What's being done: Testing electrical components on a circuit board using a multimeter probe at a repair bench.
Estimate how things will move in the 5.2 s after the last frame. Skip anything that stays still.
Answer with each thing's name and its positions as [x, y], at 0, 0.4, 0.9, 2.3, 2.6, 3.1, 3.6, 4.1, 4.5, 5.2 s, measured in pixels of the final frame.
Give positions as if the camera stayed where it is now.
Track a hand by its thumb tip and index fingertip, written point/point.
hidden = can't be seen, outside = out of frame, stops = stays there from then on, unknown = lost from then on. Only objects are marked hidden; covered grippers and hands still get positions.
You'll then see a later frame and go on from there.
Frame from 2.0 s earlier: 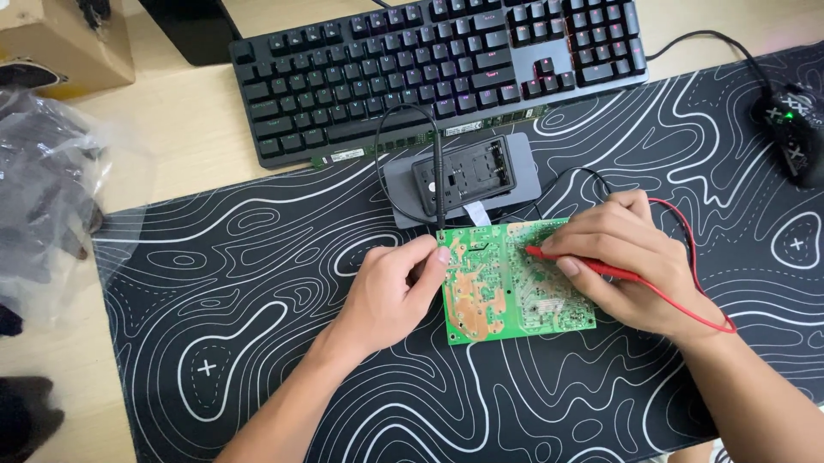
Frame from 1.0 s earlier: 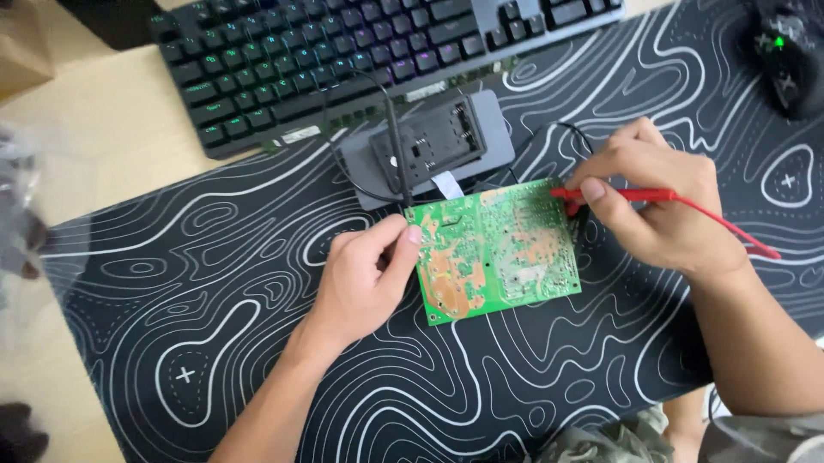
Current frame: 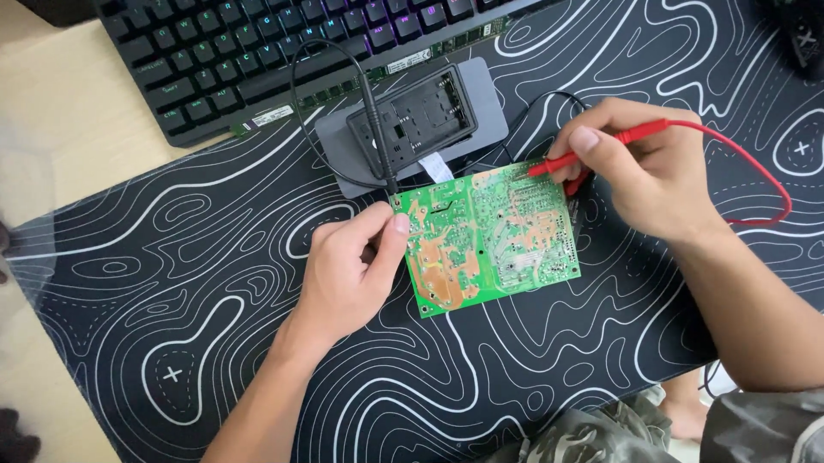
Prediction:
red multimeter probe: [600, 147] [601, 145] [611, 139] [623, 144] [616, 142] [615, 153] [593, 210] [580, 232] [578, 236] [569, 247]
right hand: [573, 130]/[554, 154] [575, 127]/[558, 153] [587, 124]/[566, 149] [595, 129]/[577, 159] [590, 127]/[572, 160] [589, 140]/[565, 167] [558, 196]/[548, 216] [548, 219]/[540, 236] [547, 222]/[534, 237] [540, 234]/[531, 249]

